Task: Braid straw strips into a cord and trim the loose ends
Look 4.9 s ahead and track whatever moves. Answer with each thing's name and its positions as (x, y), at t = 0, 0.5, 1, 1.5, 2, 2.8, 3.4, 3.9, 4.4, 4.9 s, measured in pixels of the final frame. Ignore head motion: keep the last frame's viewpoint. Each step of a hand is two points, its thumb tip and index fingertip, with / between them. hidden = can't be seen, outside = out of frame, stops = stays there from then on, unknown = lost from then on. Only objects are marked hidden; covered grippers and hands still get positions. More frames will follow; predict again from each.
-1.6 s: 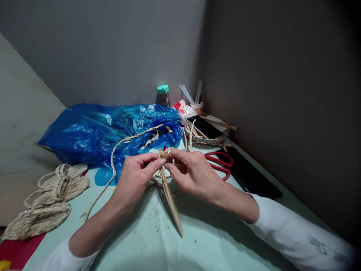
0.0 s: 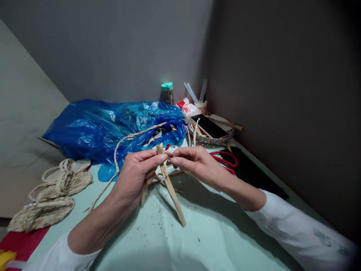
bundle of straw strips: (163, 166) (161, 158) (165, 169) (170, 170) (171, 155) (174, 154) (176, 151) (186, 145) (171, 156) (162, 165)
left hand: (170, 155)/(172, 155) (169, 155)/(168, 163) (178, 161)/(183, 160) (173, 160)/(182, 158) (169, 159)/(164, 149) (171, 163)/(171, 146) (171, 167)/(175, 166) (180, 174)/(188, 165) (174, 160)/(175, 169) (166, 156)/(167, 159)
right hand: (171, 161)/(171, 169) (167, 181)/(165, 187) (167, 162)/(171, 171) (171, 157)/(160, 159) (171, 154)/(164, 162) (173, 155)/(169, 164) (174, 152)/(171, 165) (182, 144)/(186, 158) (174, 163)/(167, 142) (172, 177)/(164, 179)

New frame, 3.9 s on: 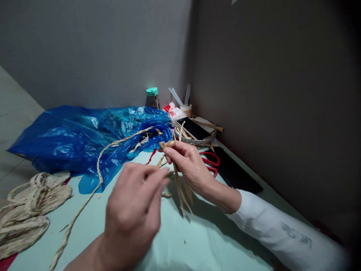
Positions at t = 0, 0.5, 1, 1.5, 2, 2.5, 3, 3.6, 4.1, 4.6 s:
bundle of straw strips: (168, 149) (154, 161) (146, 170) (145, 166) (153, 178) (160, 177) (159, 173) (156, 166) (159, 163) (156, 162)
left hand: (162, 178)/(169, 169) (158, 164)/(159, 174) (150, 162)/(152, 164) (153, 157)/(154, 159) (161, 165)/(161, 165) (164, 168)/(161, 160) (162, 167)/(168, 166) (155, 166)/(162, 166) (156, 168)/(164, 174) (153, 167)/(157, 159)
right hand: (164, 149)/(169, 162) (157, 168)/(150, 148) (157, 182)/(149, 185) (143, 195)/(146, 191) (158, 170)/(147, 160) (160, 160)/(161, 164) (161, 154)/(165, 160) (154, 174)/(156, 164) (158, 169)/(158, 167) (157, 163)/(159, 179)

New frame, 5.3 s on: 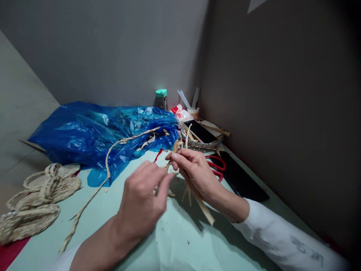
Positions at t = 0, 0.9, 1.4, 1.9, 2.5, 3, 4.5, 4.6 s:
bundle of straw strips: (174, 156) (166, 160) (151, 173) (173, 172) (164, 169) (171, 162) (140, 169) (138, 168)
left hand: (170, 173)/(168, 184) (162, 162)/(166, 164) (160, 160)/(160, 164) (177, 173)/(178, 184) (167, 167)/(165, 159) (169, 178)/(172, 186) (145, 162)/(146, 167) (144, 162)/(146, 166)
right hand: (170, 155)/(176, 170) (169, 168)/(168, 152) (159, 188)/(150, 164) (171, 150)/(173, 167) (165, 161)/(169, 176) (168, 162)/(170, 175) (155, 160)/(154, 160) (152, 161)/(155, 163)

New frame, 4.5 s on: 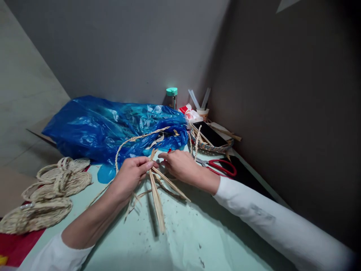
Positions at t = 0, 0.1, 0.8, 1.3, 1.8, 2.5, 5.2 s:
bundle of straw strips: (152, 170) (150, 169) (158, 164) (168, 168) (168, 172) (167, 164) (164, 160)
left hand: (158, 163)/(157, 168) (157, 163)/(158, 167) (163, 158)/(164, 159) (169, 156)/(173, 156) (168, 159)/(173, 164) (172, 153)/(172, 158) (167, 151)/(169, 152)
right hand: (165, 160)/(163, 160) (161, 161)/(164, 163) (178, 160)/(178, 160) (181, 156)/(182, 160) (174, 152)/(172, 155) (174, 156)/(173, 163) (167, 152)/(165, 148)

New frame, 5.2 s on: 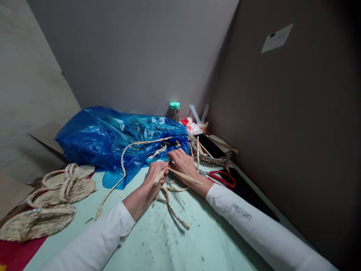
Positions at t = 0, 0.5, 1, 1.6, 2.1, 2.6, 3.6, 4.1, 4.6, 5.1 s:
bundle of straw strips: (166, 170) (170, 174) (169, 174) (171, 178) (172, 177) (171, 173) (171, 175) (177, 177) (177, 173) (175, 175)
short red string: hidden hidden hidden (170, 165) (174, 163) (173, 161) (174, 161) (176, 161) (177, 161) (176, 163)
left hand: (170, 161)/(171, 162) (174, 163)/(174, 163) (172, 163)/(171, 163) (174, 167)/(174, 174) (175, 167)/(177, 171) (172, 163)/(172, 171) (176, 164)/(176, 168) (185, 173)/(180, 175) (183, 173)/(179, 176) (181, 177)/(179, 176)
right hand: (170, 162)/(168, 159) (178, 163)/(168, 156) (176, 164)/(167, 159) (177, 163)/(171, 160) (181, 165)/(186, 157) (178, 166)/(186, 162) (178, 171)/(178, 170) (186, 174)/(186, 180) (179, 183)/(177, 186) (177, 178)/(179, 179)

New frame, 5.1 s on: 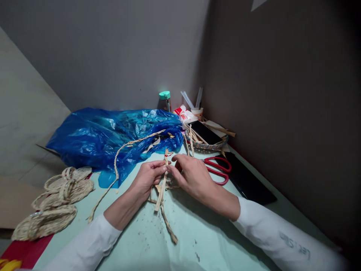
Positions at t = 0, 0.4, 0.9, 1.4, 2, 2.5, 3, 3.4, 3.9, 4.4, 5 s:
left hand: (172, 169)/(172, 167) (171, 170)/(169, 164) (173, 183)/(176, 185) (171, 165)/(171, 167) (173, 170)/(170, 176) (171, 168)/(173, 171) (173, 171)/(173, 179) (173, 177)/(173, 187) (174, 163)/(173, 165) (178, 169)/(173, 173) (175, 167)/(173, 173)
right hand: (169, 170)/(172, 170) (167, 167)/(171, 176) (170, 170)/(172, 179) (169, 169)/(173, 175) (178, 177)/(180, 182) (171, 170)/(173, 174) (171, 167)/(176, 179) (172, 168)/(175, 180) (174, 168)/(175, 172) (171, 172)/(174, 179) (173, 183)/(169, 182)

